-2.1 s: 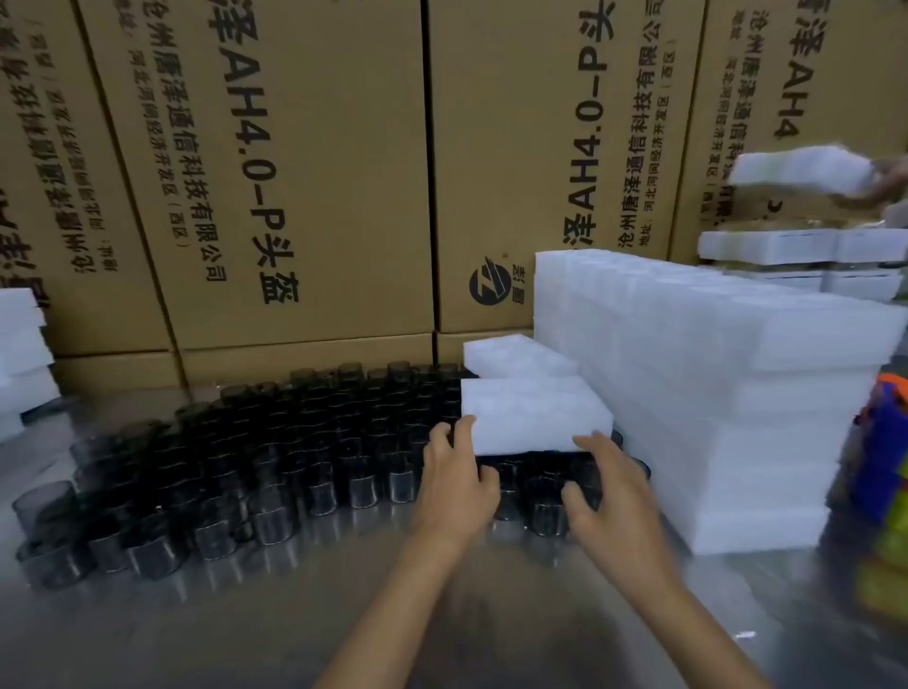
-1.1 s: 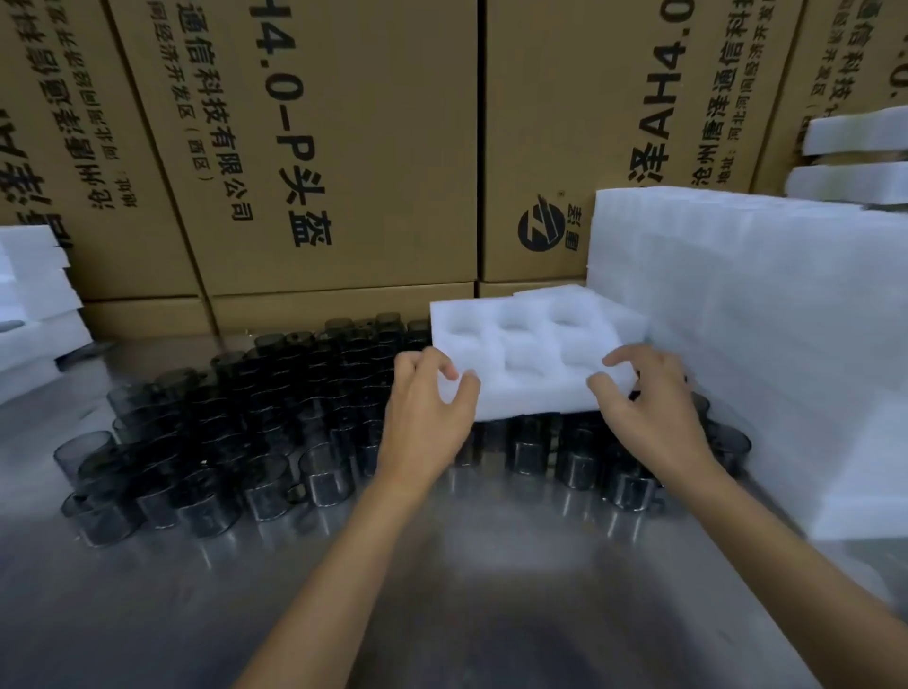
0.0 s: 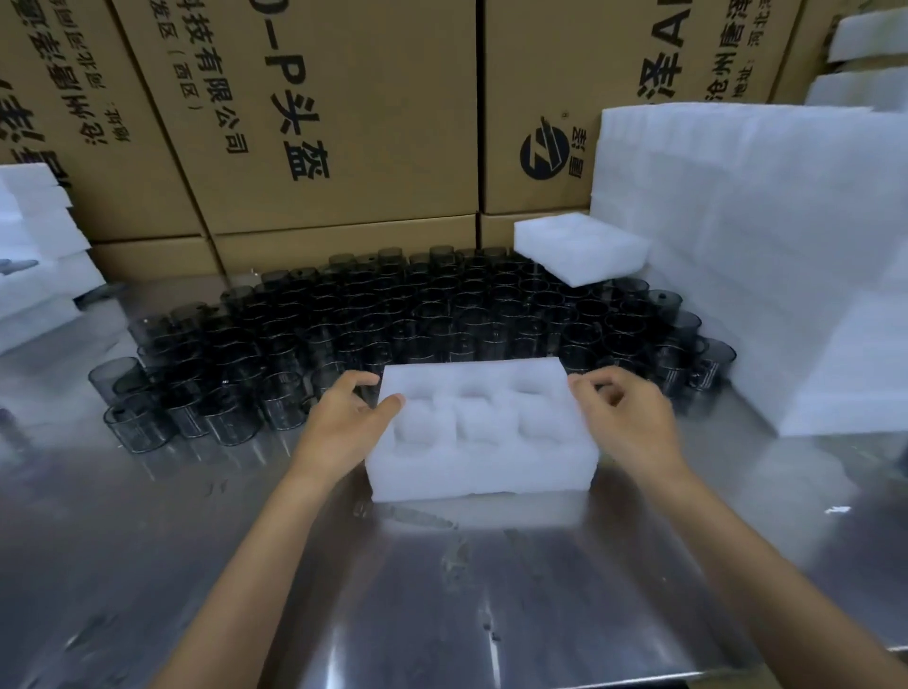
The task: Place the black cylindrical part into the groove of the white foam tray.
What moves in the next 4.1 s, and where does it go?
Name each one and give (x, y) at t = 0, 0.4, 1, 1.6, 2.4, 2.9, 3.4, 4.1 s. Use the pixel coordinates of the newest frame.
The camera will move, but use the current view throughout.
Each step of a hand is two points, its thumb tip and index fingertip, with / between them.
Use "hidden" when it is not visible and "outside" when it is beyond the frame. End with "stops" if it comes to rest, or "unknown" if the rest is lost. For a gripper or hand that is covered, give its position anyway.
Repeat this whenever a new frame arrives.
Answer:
smoky black glass cup: hidden (622, 384) (455, 304) (444, 327) (411, 367) (415, 379) (409, 381) (409, 389)
left hand: (395, 387)/(381, 376) (393, 340)/(394, 328) (458, 311)/(449, 293) (440, 336)/(442, 316) (402, 336)/(422, 352) (399, 347)/(416, 351) (390, 397)/(406, 355) (397, 410)/(416, 368)
right hand: (575, 377)/(574, 388) (605, 400)/(618, 400) (468, 322)/(485, 247) (485, 316)/(472, 326) (425, 377)/(428, 396) (425, 394)/(419, 403) (437, 394)/(410, 357) (419, 414)/(401, 371)

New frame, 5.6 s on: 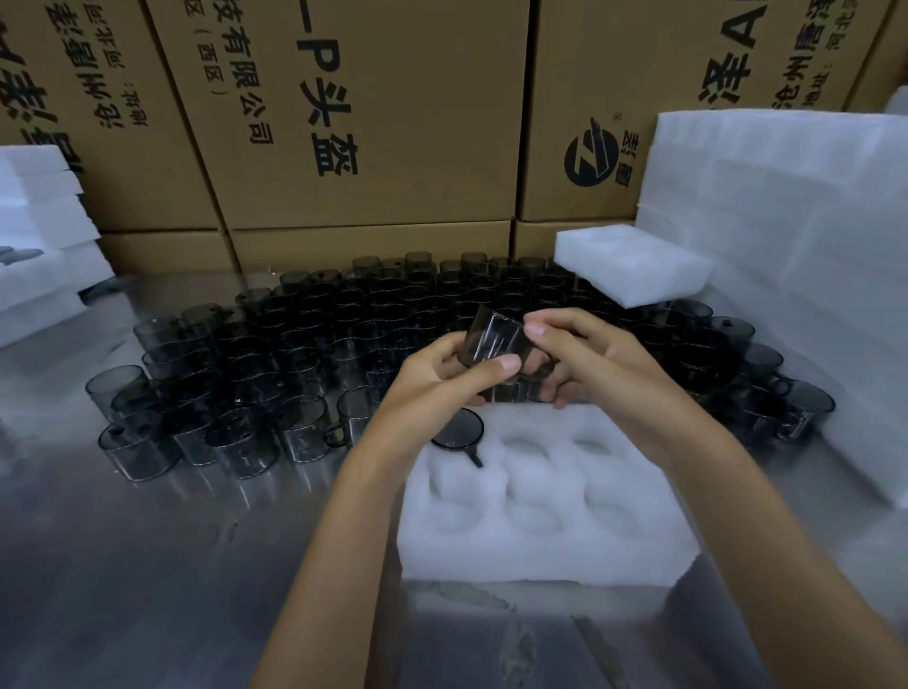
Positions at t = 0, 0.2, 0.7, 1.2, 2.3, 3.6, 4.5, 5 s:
smoky black glass cup: (495, 342) (509, 360) (535, 381) (533, 417) (532, 431) (545, 434) stops
smoky black glass cup: hidden hidden hidden hidden hidden (621, 342) (554, 334) (605, 410)
left hand: (515, 360)/(508, 338) (529, 379)/(527, 351) (529, 412)/(527, 369) (528, 450)/(522, 405) (499, 443)/(537, 442) (480, 380)/(513, 350) (537, 347)/(530, 316) (608, 431)/(596, 366)
right hand: (527, 324)/(518, 323) (534, 366)/(528, 336) (563, 384)/(553, 348) (546, 427)/(540, 388) (565, 441)/(541, 453) (628, 369)/(620, 357) (599, 352)/(590, 351) (650, 415)/(641, 447)

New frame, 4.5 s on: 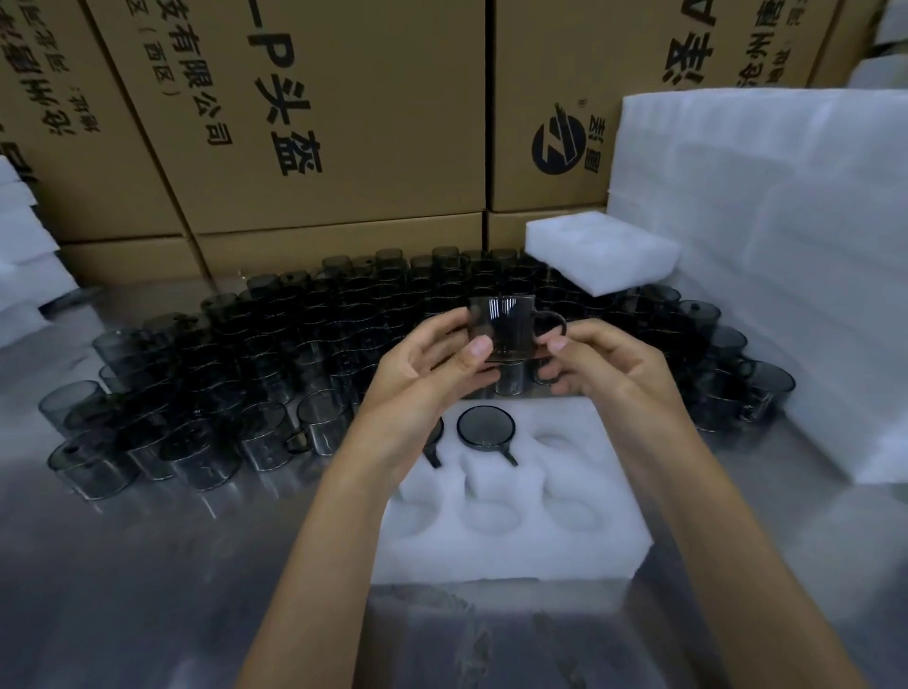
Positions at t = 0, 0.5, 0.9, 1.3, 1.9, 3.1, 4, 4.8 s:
smoky black glass cup: (504, 328) (563, 405) (568, 414) (565, 419) stops
smoky black glass cup: hidden hidden hidden hidden hidden hidden (443, 338) (443, 372)
left hand: (485, 343)/(481, 311) (563, 424)/(551, 359) (555, 436)/(552, 369) (553, 431)/(550, 363) (522, 449)/(559, 423) (439, 390)/(471, 372) (433, 358)/(414, 311) (448, 406)/(439, 344)
right hand: (549, 345)/(540, 344) (604, 405)/(594, 438) (586, 436)/(593, 454) (615, 399)/(586, 398) (610, 420)/(583, 426) (519, 358)/(498, 361) (456, 339)/(452, 346) (439, 387)/(449, 339)

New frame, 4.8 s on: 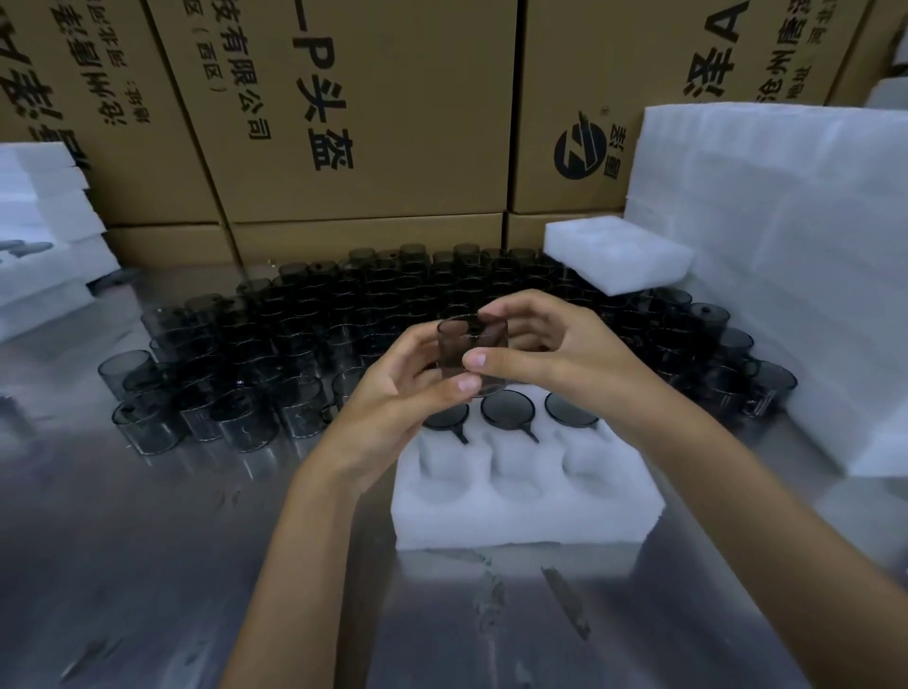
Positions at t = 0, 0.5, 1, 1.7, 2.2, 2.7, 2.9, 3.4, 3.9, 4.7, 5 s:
smoky black glass cup: (471, 351) (441, 417) (439, 462) (447, 437) (448, 445) (449, 445) (463, 442) stops
smoky black glass cup: hidden hidden hidden hidden hidden hidden hidden (509, 333) (534, 317) (526, 426) (526, 435)
left hand: (479, 377)/(470, 325) (464, 455)/(431, 385) (422, 451)/(424, 422) (434, 430)/(436, 407) (404, 480)/(428, 442) (401, 472)/(435, 449) (407, 367)/(439, 358) (496, 345)/(498, 305) (529, 350)/(514, 294) (522, 464)/(509, 383) (519, 467)/(506, 396)
right hand: (472, 360)/(480, 320) (461, 431)/(445, 373) (458, 481)/(435, 422) (469, 450)/(448, 400) (486, 472)/(457, 431) (486, 446)/(464, 437) (534, 355)/(513, 342) (543, 344)/(526, 345) (539, 340)/(552, 267) (517, 448)/(523, 393) (514, 459)/(523, 397)

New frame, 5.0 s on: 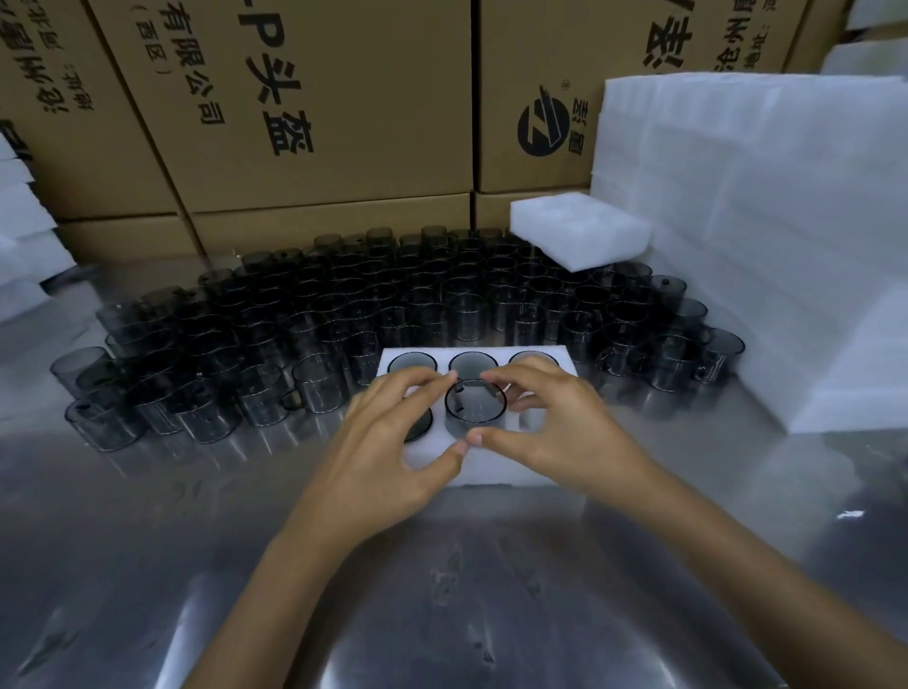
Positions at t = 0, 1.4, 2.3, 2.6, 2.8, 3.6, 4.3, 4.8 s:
smoky black glass cup: hidden (518, 324) (549, 379) (547, 401) (548, 404) (548, 414) stops
left hand: (469, 440)/(458, 373) (476, 349)/(480, 332) (551, 407)/(536, 334) (553, 437)/(535, 374) (552, 437)/(528, 364) (522, 448)/(529, 399) (456, 396)/(463, 361) (421, 389)/(421, 360)
right hand: (465, 433)/(476, 373) (533, 320)/(524, 319) (556, 397)/(543, 335) (551, 423)/(542, 370) (553, 428)/(539, 366) (562, 452)/(546, 393) (569, 435)/(561, 379) (547, 396)/(538, 360)

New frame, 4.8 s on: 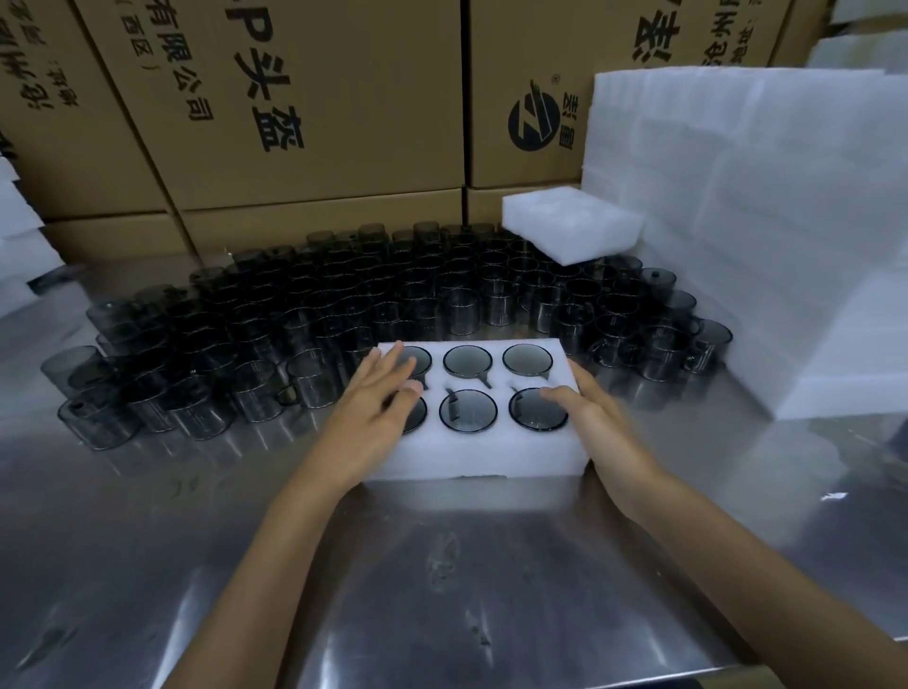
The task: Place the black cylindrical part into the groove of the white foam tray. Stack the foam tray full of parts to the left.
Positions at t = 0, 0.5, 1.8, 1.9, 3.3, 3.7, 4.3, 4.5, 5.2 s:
white foam tray with six grooves: (471, 408) (483, 404) (336, 217) (307, 207) hidden (170, 260) stops
smoky black glass cup: (411, 361) (415, 346) (310, 166) (285, 156) hidden (161, 233) stops
smoky black glass cup: (467, 361) (480, 354) (302, 189) (274, 175) hidden (149, 245) stops
smoky black glass cup: (526, 359) (548, 361) (298, 219) (267, 203) hidden (134, 259) stops
smoky black glass cup: (411, 413) (397, 420) (360, 165) (334, 155) hidden (199, 229) stops
smoky black glass cup: (467, 411) (469, 425) (365, 191) (337, 176) hidden (189, 241) stops
smoky black glass cup: (538, 409) (547, 435) (363, 218) (331, 201) hidden (179, 254) stops
white foam tray with six grooves: (570, 223) (570, 223) (570, 223) (570, 223) (570, 223) (570, 223) (569, 215) (544, 200) (487, 311)
left hand: (416, 383)/(416, 354) (409, 378)/(402, 329) (320, 225)/(281, 232) (291, 210)/(254, 217) unknown
right hand: (541, 387)/(531, 352) (544, 358)/(539, 358) (337, 216)/(368, 252) (335, 221)/(347, 252) (360, 214)/(349, 224) (382, 233)/(370, 236) (555, 246)/(572, 229) (554, 226)/(561, 203) (553, 363)/(575, 340)

